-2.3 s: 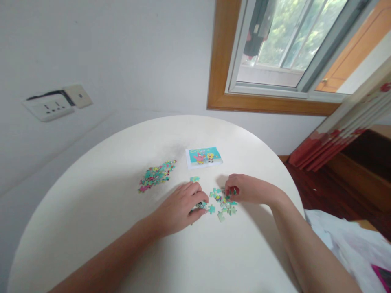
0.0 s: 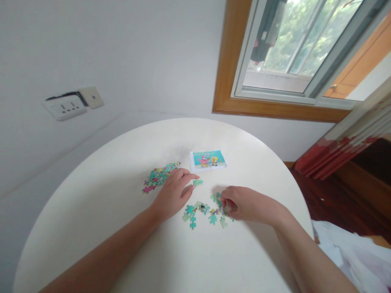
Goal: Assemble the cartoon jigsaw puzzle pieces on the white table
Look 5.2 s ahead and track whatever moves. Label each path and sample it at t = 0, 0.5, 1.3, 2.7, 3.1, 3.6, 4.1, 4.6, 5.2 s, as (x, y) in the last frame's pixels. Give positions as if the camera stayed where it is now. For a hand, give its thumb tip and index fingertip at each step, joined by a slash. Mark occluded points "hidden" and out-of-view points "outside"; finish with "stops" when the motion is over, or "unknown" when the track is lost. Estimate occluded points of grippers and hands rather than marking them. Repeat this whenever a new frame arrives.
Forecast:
light green puzzle piece: (227, 207) (232, 197) (235, 190) stops
teal edge puzzle piece: (213, 219) (213, 219) (213, 219) (213, 219) (213, 219) (213, 219) (210, 222) (206, 223) (205, 222)
right hand: (235, 210)/(228, 211) (237, 201)/(230, 198) (244, 185)/(238, 183) (196, 212)/(194, 208) (207, 205)/(202, 202) (223, 218)/(215, 219) (219, 223)/(211, 223) (217, 222)/(207, 225) (247, 181)/(240, 182)

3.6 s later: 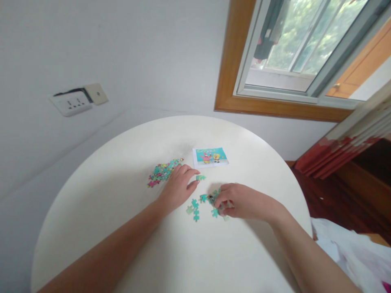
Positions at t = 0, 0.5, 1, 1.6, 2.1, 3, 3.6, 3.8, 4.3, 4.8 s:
light green puzzle piece: (237, 185) (237, 185) (237, 185) (237, 185) (236, 184) (214, 180) (219, 175) (221, 173) (237, 178) hidden
teal edge puzzle piece: (215, 212) (213, 214) (209, 216) stops
right hand: (225, 212)/(217, 212) (221, 216)/(213, 215) (219, 214)/(209, 217) (248, 177)/(241, 178) (242, 186)/(236, 184) (219, 183)/(214, 178) (226, 180)/(224, 178) (229, 178)/(225, 176) (243, 178)/(239, 178) (224, 196)/(213, 192)

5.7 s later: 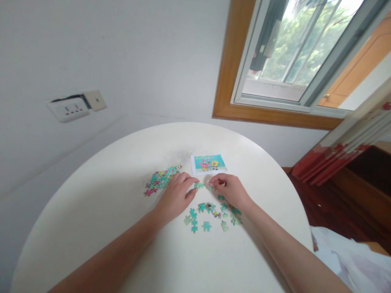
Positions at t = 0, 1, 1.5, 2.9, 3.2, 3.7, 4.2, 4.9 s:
mint green puzzle piece: (211, 185) (206, 186) (212, 191) (217, 197) stops
left hand: (194, 189)/(199, 183) (195, 189)/(200, 184) (195, 189)/(200, 185) (195, 189)/(199, 184) (195, 189)/(199, 184) (197, 191)/(203, 188) (195, 191)/(202, 190) (198, 209)/(202, 206)
right hand: (214, 184)/(209, 185) (207, 186)/(206, 180) (213, 194)/(213, 190) (234, 209)/(223, 207) (236, 198)/(228, 202) (241, 206)/(235, 204) (244, 212)/(242, 208) (214, 205)/(211, 205)

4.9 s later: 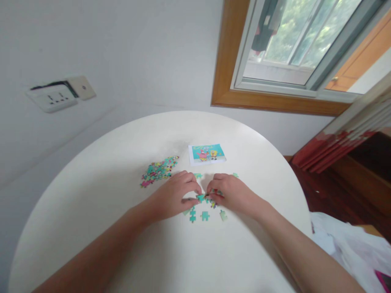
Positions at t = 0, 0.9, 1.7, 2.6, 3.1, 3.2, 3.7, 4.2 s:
teal edge puzzle piece: (205, 216) (205, 216) (205, 216) (205, 219) (200, 219) (201, 206) (209, 176) (208, 175)
teal puzzle piece with black patch: (200, 198) (189, 197) stops
left hand: (196, 200)/(200, 196) (186, 194)/(184, 198) (184, 189)/(184, 191) (184, 201)/(190, 196) (186, 192)/(194, 188) (187, 187)/(196, 182) (190, 183)/(199, 179) unknown
right hand: (212, 195)/(209, 195) (227, 197)/(222, 199) (221, 199)/(216, 199) (211, 221)/(205, 219) (207, 219)/(201, 221) (207, 206)/(203, 205) (212, 175)/(210, 177) (214, 174)/(211, 176)

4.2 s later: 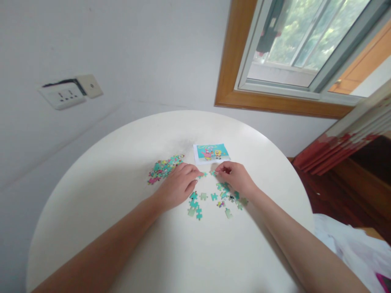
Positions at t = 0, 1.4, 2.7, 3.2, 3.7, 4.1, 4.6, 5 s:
teal edge puzzle piece: (213, 173) (210, 193) stops
mint green puzzle piece: (220, 186) (220, 186) (220, 186) (217, 185) (208, 172) (211, 166) (234, 158) (231, 159)
right hand: (218, 173)/(216, 174) (214, 189)/(207, 194) (229, 193)/(222, 189) (219, 189)/(218, 185) (210, 171)/(210, 174) (218, 170)/(213, 169) (244, 162)/(238, 161) (242, 163)/(236, 162)

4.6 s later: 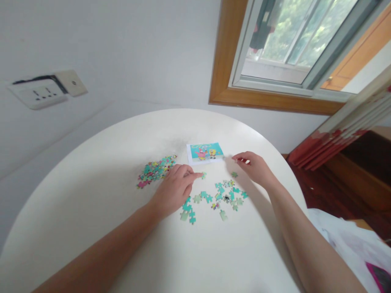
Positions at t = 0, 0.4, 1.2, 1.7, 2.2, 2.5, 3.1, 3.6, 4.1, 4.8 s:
teal puzzle piece with black patch: (187, 199) (187, 199) (187, 199) (187, 199) (187, 199) (187, 199) (180, 203) (172, 203) (176, 206) hidden
pale green puzzle piece: (184, 216) (184, 216) (184, 216) (184, 216) (184, 216) (184, 216) (184, 216) (188, 216) (193, 210) (193, 210)
left hand: (189, 182)/(202, 177) (188, 184)/(207, 183) (193, 189)/(209, 190) (190, 178)/(201, 179) (189, 177)/(199, 176) (188, 182)/(195, 181) (175, 206)/(181, 202) (165, 205)/(172, 202) (170, 209)/(174, 207) (192, 192)/(194, 193)
right hand: (239, 161)/(232, 160) (237, 162)/(230, 162) (245, 175)/(239, 175) (237, 186)/(229, 185) (236, 185)/(231, 183) (238, 187)/(233, 186) (213, 194)/(205, 195) (204, 212)/(192, 216) (206, 203)/(197, 203) (239, 176)/(235, 175)

